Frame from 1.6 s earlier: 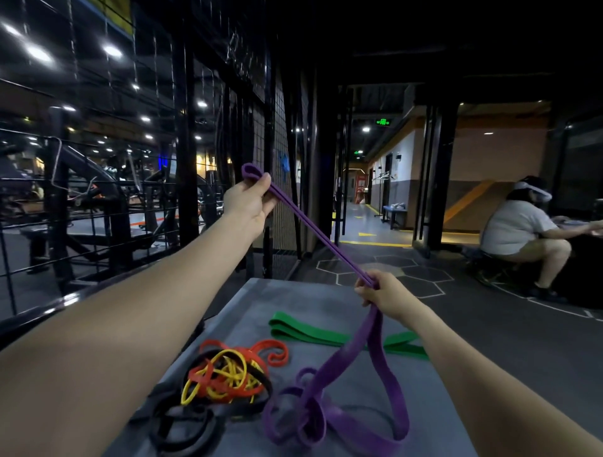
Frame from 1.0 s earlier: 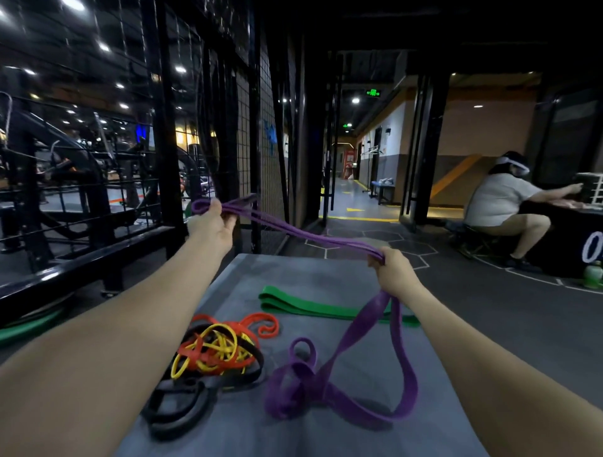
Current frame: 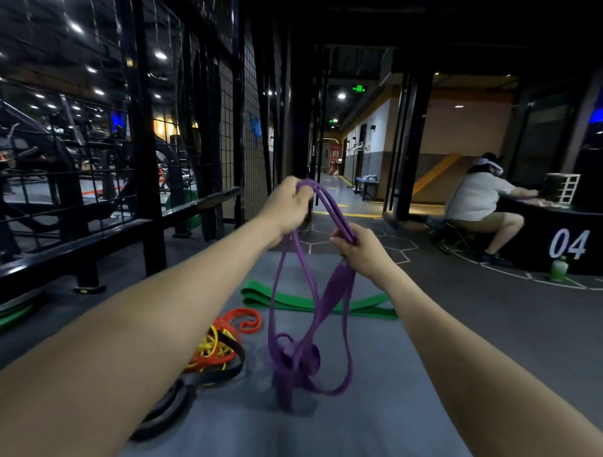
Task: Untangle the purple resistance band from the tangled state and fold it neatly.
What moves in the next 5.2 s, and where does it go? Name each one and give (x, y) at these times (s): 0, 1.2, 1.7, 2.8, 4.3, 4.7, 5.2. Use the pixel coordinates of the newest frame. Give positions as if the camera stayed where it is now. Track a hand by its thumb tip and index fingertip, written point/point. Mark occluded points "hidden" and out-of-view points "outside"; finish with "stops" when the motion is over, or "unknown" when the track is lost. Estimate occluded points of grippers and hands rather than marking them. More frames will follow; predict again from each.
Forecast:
purple resistance band: (325, 302) (379, 296) (344, 288) (289, 313) (324, 292) (370, 271) (336, 288)
left hand: (311, 184)/(312, 193) (359, 182)/(367, 187) (324, 168)/(331, 173) (249, 224)/(253, 226) (340, 208)/(341, 212) (357, 149)/(367, 150) (282, 203)/(287, 200)
right hand: (332, 240)/(332, 242) (363, 194)/(364, 199) (380, 237)/(368, 226) (380, 304)/(388, 314) (346, 204)/(345, 207) (379, 267)/(379, 248) (372, 288)/(379, 283)

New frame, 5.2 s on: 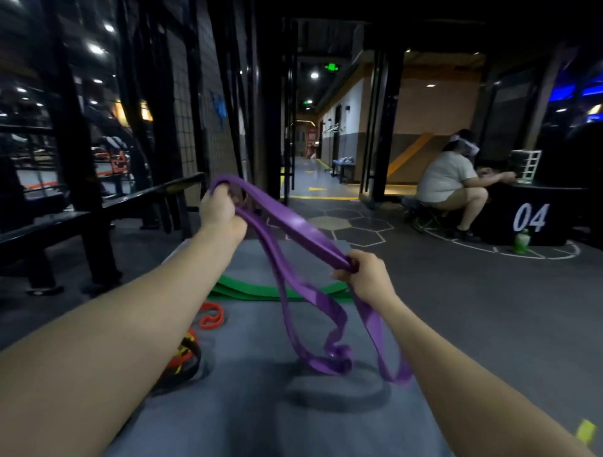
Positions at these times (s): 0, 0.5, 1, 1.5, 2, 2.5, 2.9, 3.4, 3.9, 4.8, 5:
purple resistance band: (292, 278) (236, 335) (271, 363) (262, 347) (251, 291) (264, 277) (266, 254) (214, 242) (236, 256) (257, 256) (270, 259)
left hand: (228, 187)/(231, 183) (162, 278)/(167, 275) (250, 327)/(249, 324) (233, 283)/(237, 283) (198, 177)/(207, 178) (232, 171)/(239, 168) (260, 132)/(264, 129) (256, 128)/(247, 134) (253, 106)/(250, 118) (257, 125)/(262, 131) (259, 121)/(264, 128)
right hand: (331, 275)/(338, 270) (295, 342)/(293, 337) (344, 346)/(362, 337) (337, 330)/(338, 329) (362, 323)/(356, 319) (324, 283)/(325, 285) (264, 170)/(268, 154) (284, 135)/(263, 130) (252, 122)/(256, 115) (268, 103)/(262, 110) (268, 108)/(261, 115)

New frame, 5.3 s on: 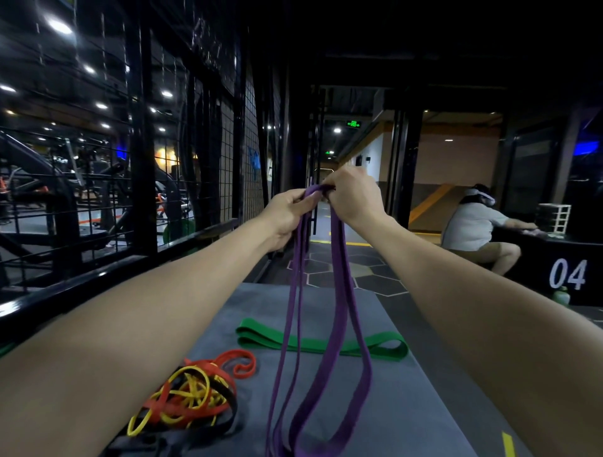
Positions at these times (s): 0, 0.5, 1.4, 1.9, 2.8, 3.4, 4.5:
purple resistance band: (337, 316) (309, 309) (334, 283) (324, 314) (328, 367) (345, 367) (305, 363)
left hand: (323, 193)/(329, 197) (348, 210)/(333, 200) (313, 303)/(313, 303) (275, 313)/(276, 313) (312, 370)/(316, 361) (308, 371)/(313, 358) (245, 373)/(248, 335)
right hand: (331, 183)/(325, 190) (337, 174)/(323, 177) (430, 230)/(424, 225) (373, 324)/(376, 324) (415, 372)/(416, 365) (321, 365)/(316, 361) (320, 362)/(316, 363)

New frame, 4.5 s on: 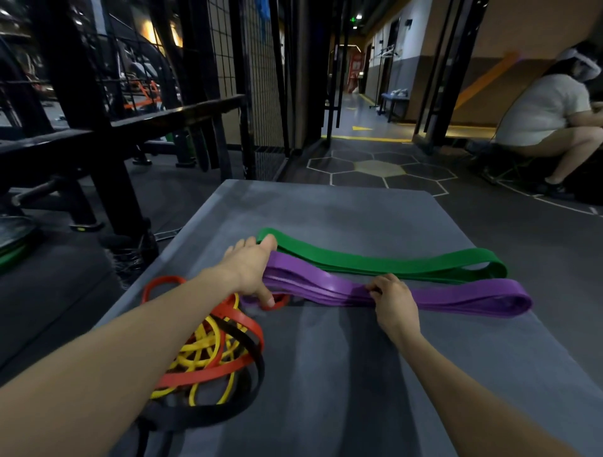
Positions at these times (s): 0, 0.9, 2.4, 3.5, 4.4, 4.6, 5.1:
purple resistance band: (358, 292) (385, 294) (379, 294) (387, 295) (392, 294) stops
left hand: (272, 306)/(271, 253) (258, 301)/(258, 279) (259, 279)/(257, 279) (254, 273)/(268, 268) (260, 298)/(272, 279) (241, 298)/(259, 290) (259, 295)/(270, 277)
right hand: (377, 290)/(370, 290) (332, 281)/(321, 269) (297, 306)/(311, 292) (307, 314)/(302, 288) (322, 309)/(316, 292) (327, 318)/(322, 298) (333, 311)/(326, 294)

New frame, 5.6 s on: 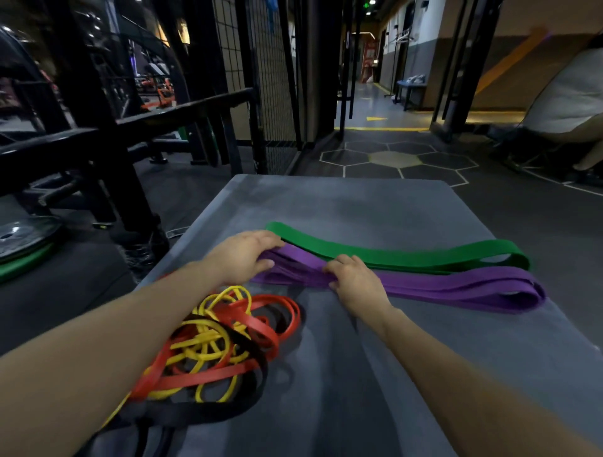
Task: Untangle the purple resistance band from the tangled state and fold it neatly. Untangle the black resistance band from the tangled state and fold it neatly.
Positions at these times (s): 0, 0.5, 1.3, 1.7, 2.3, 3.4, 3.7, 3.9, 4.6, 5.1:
purple resistance band: (396, 283) (429, 398) stops
black resistance band: (184, 413) (184, 413) (170, 404) (125, 376) (101, 249) (237, 156) (299, 190) (324, 272) (279, 377) (292, 385)
tangle of red and yellow bands: (217, 337) (216, 332) (218, 346) (218, 346) (218, 346) (218, 346) (218, 346) (218, 346) (218, 346) (205, 359)
left hand: (275, 260)/(285, 238) (186, 322)/(191, 297) outside/(127, 444) outside/(70, 447) (51, 326)/outside unknown
right hand: (333, 279)/(323, 263) (261, 316)/(257, 301) (150, 455)/(154, 391) outside/(47, 371) outside unknown

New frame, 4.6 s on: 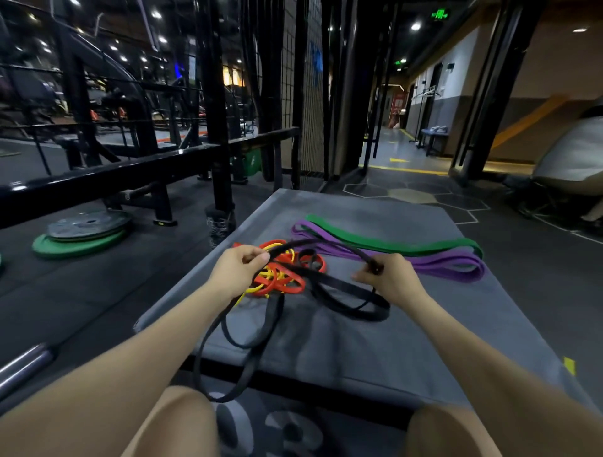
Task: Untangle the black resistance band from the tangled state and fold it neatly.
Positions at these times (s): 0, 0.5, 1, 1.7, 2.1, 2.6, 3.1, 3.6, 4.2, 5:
black resistance band: (316, 281) (320, 296) (318, 300) (340, 276) (341, 265) (323, 235) (311, 201) (347, 191) (361, 176) (426, 191)
tangle of red and yellow bands: (278, 269) (277, 266) (261, 263) (273, 269) stops
left hand: (266, 254)/(269, 257) (267, 268)/(268, 269) (295, 261)/(296, 258) (298, 199)/(307, 202) (323, 147)/(333, 152) (327, 71)/(327, 62) (335, 19)/(332, 9) (339, 13)/(345, 12) outside (175, 86)/(185, 76)
right hand: (351, 275)/(366, 280) (356, 269)/(369, 282) (307, 269)/(313, 272) (331, 226)/(331, 227) (339, 184)/(339, 186) (348, 115)/(339, 103) (335, 55)/(337, 67) (341, 56)/(321, 58) (334, 122)/(325, 104) (407, 123)/(402, 141)

